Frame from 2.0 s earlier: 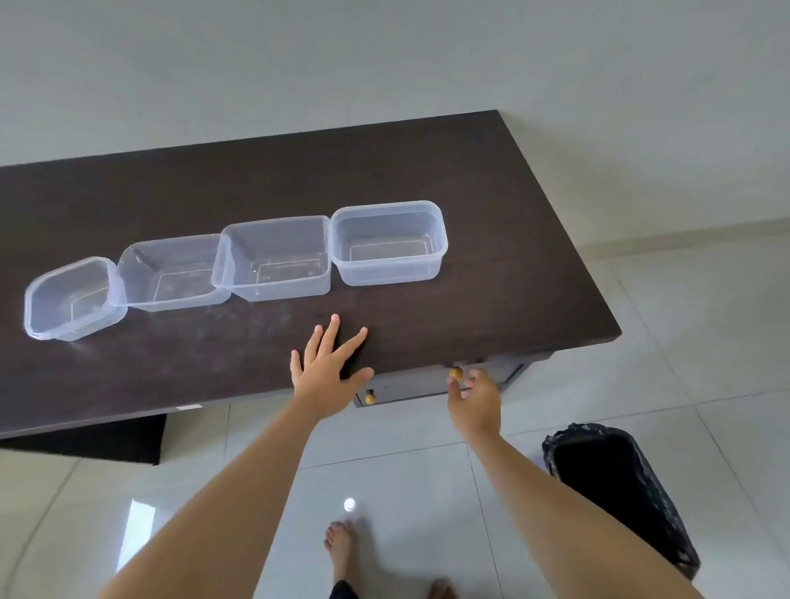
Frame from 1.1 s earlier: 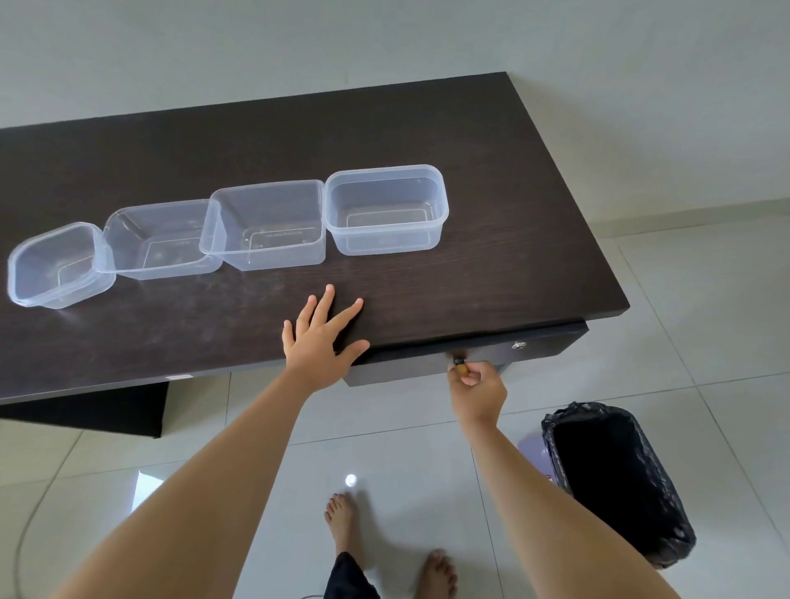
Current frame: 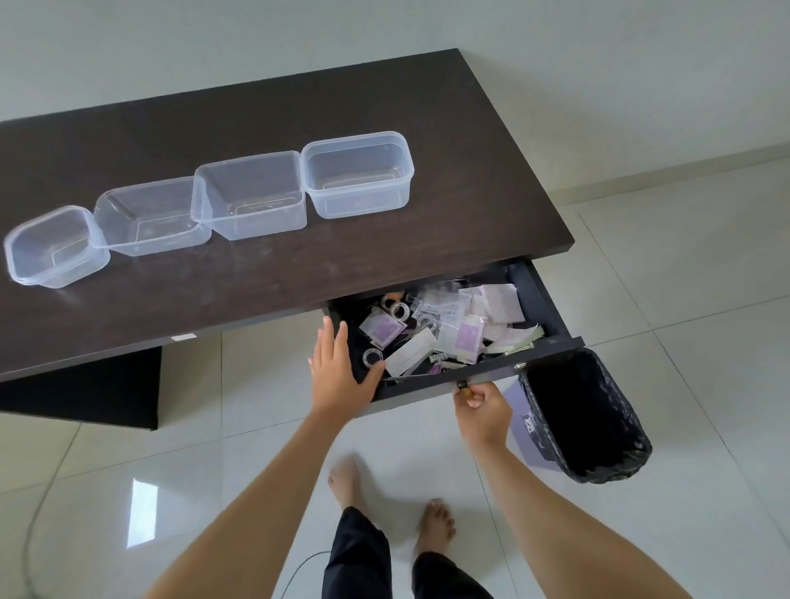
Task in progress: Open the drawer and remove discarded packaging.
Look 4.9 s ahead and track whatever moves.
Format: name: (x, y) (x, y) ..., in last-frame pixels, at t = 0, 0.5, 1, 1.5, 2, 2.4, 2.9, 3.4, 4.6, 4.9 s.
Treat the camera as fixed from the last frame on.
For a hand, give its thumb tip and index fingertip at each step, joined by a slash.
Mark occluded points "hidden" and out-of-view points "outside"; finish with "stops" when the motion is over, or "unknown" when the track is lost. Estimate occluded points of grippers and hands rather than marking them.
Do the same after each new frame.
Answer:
bunch of clear plastic wrappers: (438, 321) (438, 321) (438, 321) (439, 328) (438, 334) (438, 341) (435, 349) (432, 342) (427, 337) (427, 338)
left hand: (381, 360)/(343, 323) (391, 388)/(353, 356) (401, 390)/(398, 359) (419, 355)/(419, 322) (431, 372)/(435, 340) (424, 368)/(433, 347) (426, 367)/(419, 350) (426, 364)/(411, 351) (419, 369)/(413, 353) (414, 362)/(411, 347)
right hand: (458, 391)/(464, 393) (462, 405)/(472, 407) (474, 346)/(493, 344) (452, 364)/(458, 288) (470, 337)/(453, 329) (474, 336)/(456, 338) (466, 336)/(453, 338) (455, 335)/(461, 328) (448, 337)/(449, 338) (456, 330)/(455, 338)

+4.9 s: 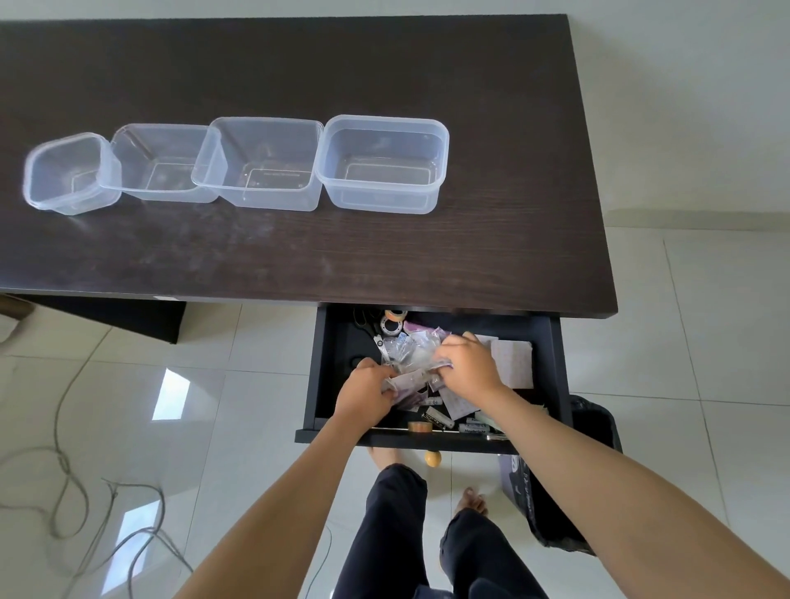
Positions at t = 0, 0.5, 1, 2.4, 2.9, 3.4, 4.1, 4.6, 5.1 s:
bunch of clear plastic wrappers: (416, 362) (435, 353) (568, 331) (634, 366) (742, 485) (616, 478) (599, 479) (673, 555) hidden
left hand: (391, 386)/(395, 367) (398, 380)/(413, 367) (502, 348)/(517, 344) (566, 369)/(584, 360) (676, 482)/(691, 469) (584, 483)/(595, 472) (579, 482)/(562, 446) (595, 506)/(587, 481) (395, 426)/(398, 405)
right hand: (448, 365)/(443, 374) (468, 361)/(457, 354) (591, 356)/(583, 341) (637, 382)/(645, 377) (729, 484)/(729, 469) (620, 489)/(621, 475) (624, 504)/(625, 476) (654, 473)/(646, 466) (482, 400)/(479, 397)

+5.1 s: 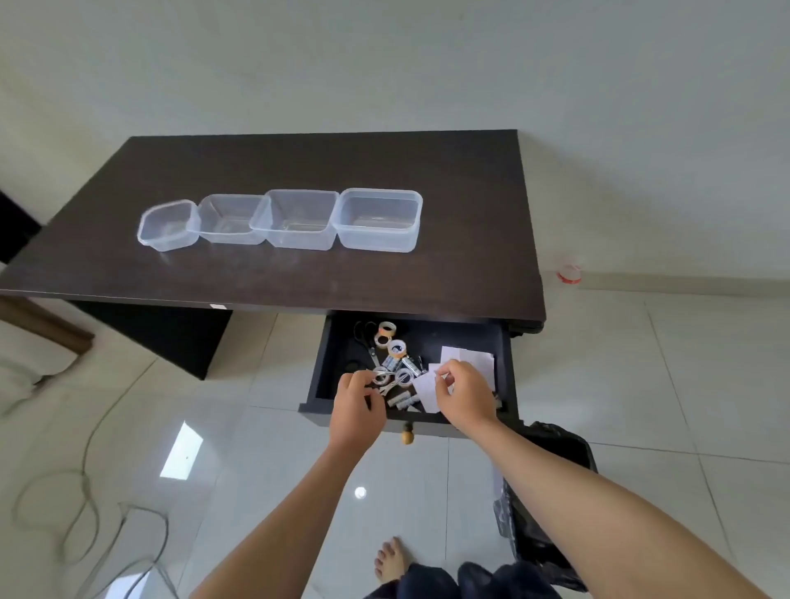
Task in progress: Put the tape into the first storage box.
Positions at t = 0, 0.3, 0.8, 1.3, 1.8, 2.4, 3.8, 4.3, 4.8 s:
pair of orange tape rolls: (385, 333) (385, 333) (384, 339) (380, 354) (377, 356) (371, 354) (149, 224) (166, 221) (161, 221)
pair of orange tape rolls: (397, 350) (397, 350) (397, 348) (400, 373) (404, 370) (403, 361) (171, 216) (179, 219) (173, 215)
left hand: (372, 389)/(376, 376) (354, 373)/(354, 360) (382, 346)/(384, 332) (374, 357)/(377, 348) (371, 352)/(374, 349) (361, 348)/(368, 344) (128, 219)/(138, 217) (151, 221)/(158, 210) (148, 220)/(150, 206)
right hand: (440, 377)/(439, 376) (404, 370)/(404, 366) (403, 363)/(400, 352) (400, 377)/(402, 375) (405, 375)/(409, 376) (403, 362)/(405, 361) (164, 209)/(163, 210) (175, 212)/(175, 212) (165, 211)/(172, 207)

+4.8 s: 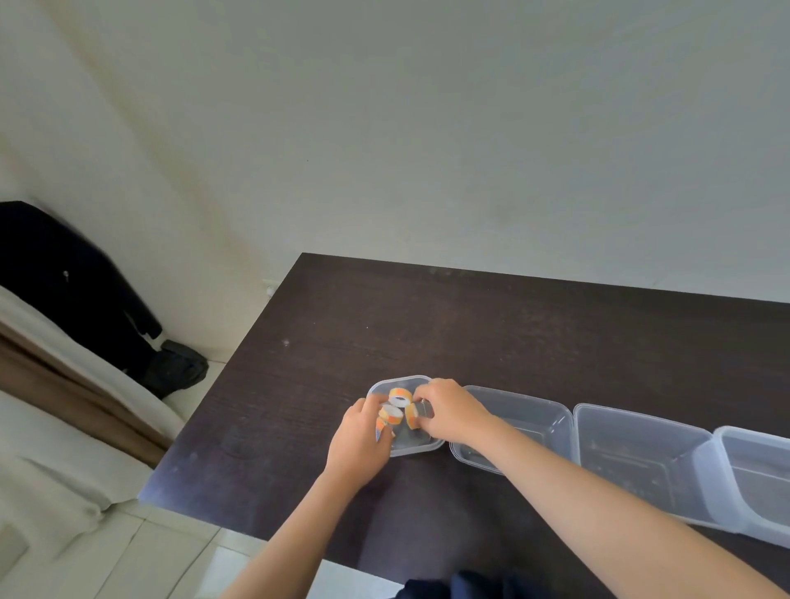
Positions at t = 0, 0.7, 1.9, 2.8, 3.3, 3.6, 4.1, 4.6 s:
left hand: (387, 425)/(386, 398) outside/(403, 556) outside outside outside outside outside outside
right hand: (414, 415)/(413, 400) (448, 584)/(438, 553) outside outside outside outside outside outside

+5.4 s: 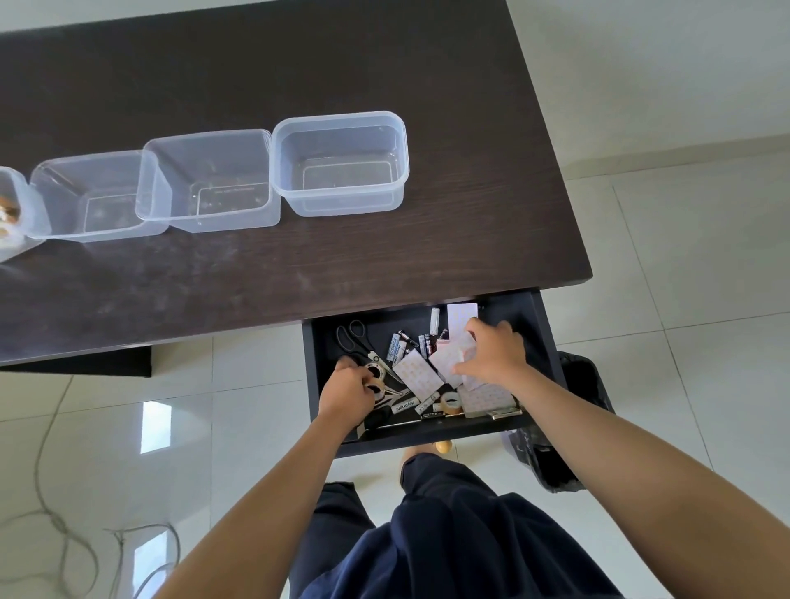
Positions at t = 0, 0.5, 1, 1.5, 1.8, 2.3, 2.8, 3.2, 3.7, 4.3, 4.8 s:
orange and white tape rolls: (375, 383) (376, 379) (379, 379) (377, 373) (369, 369) (364, 352) (383, 388) (381, 394) (379, 399) (381, 396) (379, 385)
white patterned note pad: (417, 374) (417, 374) (417, 374) (417, 374) (417, 374) (417, 374) (417, 374) (415, 375) (442, 334) (459, 340) (459, 340)
pale pink square note pad: (454, 358) (457, 360) (451, 360) (471, 330) (467, 331) (404, 317) stops
off-white patterned note pad: (485, 396) (485, 396) (485, 396) (485, 396) (485, 396) (467, 377) (479, 382) stops
light green note pad: (509, 390) (509, 390) (509, 390) (509, 390) (509, 390) (509, 390) (497, 353) (507, 352) stops
pink sticky note pad: hidden hidden hidden hidden hidden hidden hidden hidden (484, 310) (504, 309) (479, 309)
left hand: (359, 385)/(370, 382) (367, 376)/(372, 370) (370, 381)/(376, 377) (371, 387)/(374, 381) (368, 381)/(368, 378) (354, 359)/(362, 355) (374, 395)/(375, 397) (370, 395)/(371, 396) (369, 401)/(373, 400) (374, 399)/(377, 396) (372, 394)/(372, 391)
right hand: (455, 367)/(472, 343) (457, 363)/(476, 342) (453, 376)/(461, 349) (476, 338)/(486, 320) (485, 354)/(490, 333) (465, 367)/(476, 358) (499, 363)/(494, 337) (428, 375)/(437, 346) (431, 352)/(449, 328) (475, 347)/(482, 332) (446, 394)/(442, 391)

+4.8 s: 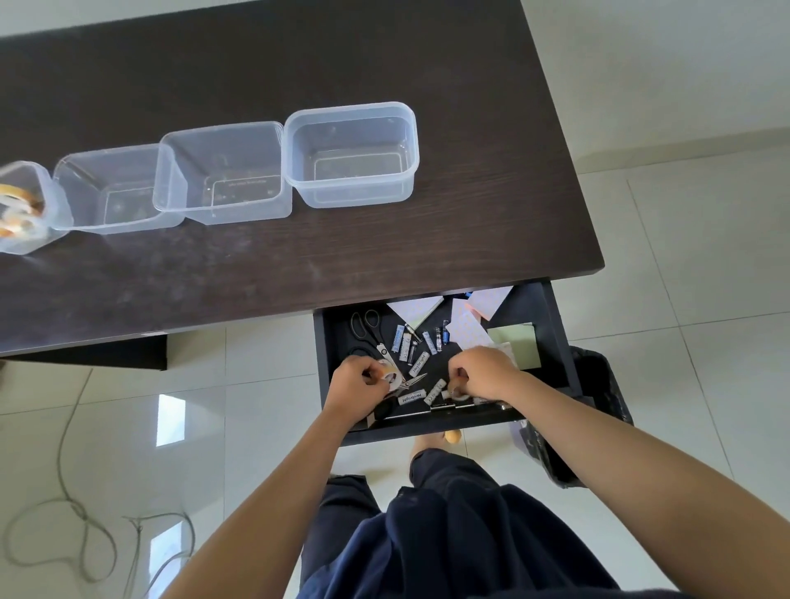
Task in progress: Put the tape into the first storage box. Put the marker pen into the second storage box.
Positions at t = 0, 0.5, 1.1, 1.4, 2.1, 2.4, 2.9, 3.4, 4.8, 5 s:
orange and white tape rolls: (389, 375) (312, 353) (98, 343) (9, 276) outside outside stops
single orange tape roll: (458, 388) (389, 351) (147, 337) (60, 258) (35, 187) (42, 197) stops
white patterned note pad: (467, 326) (467, 326) (467, 326) (467, 326) (467, 326) (467, 326) (467, 326) (468, 329) (461, 379) (461, 379)
pale pink square note pad: (415, 310) (415, 310) (415, 310) (415, 310) (415, 310) (415, 310) (415, 310) (422, 310) (404, 376) (405, 378)
light green note pad: (517, 346) (517, 346) (517, 346) (517, 346) (517, 346) (517, 346) (517, 346) hidden (487, 343) (487, 343)
pink sticky note pad: (490, 300) (490, 300) (490, 300) (490, 300) (490, 300) (490, 300) (490, 300) (490, 299) (430, 332) (430, 332)
left hand: (382, 383)/(382, 380) (299, 355)/(298, 353) (67, 357)/(69, 347) outside outside outside (241, 384)/(253, 371) (427, 336)/(403, 296) (391, 397)/(378, 357) (394, 396)/(384, 357)
right hand: (456, 386)/(452, 382) (395, 350)/(390, 340) (148, 341)/(147, 318) (51, 261)/(46, 249) (7, 205)/(6, 186) (50, 266)/(44, 256) (305, 382)/(303, 376) (470, 335)/(485, 296) (479, 364)/(480, 333) (487, 377)/(491, 334)

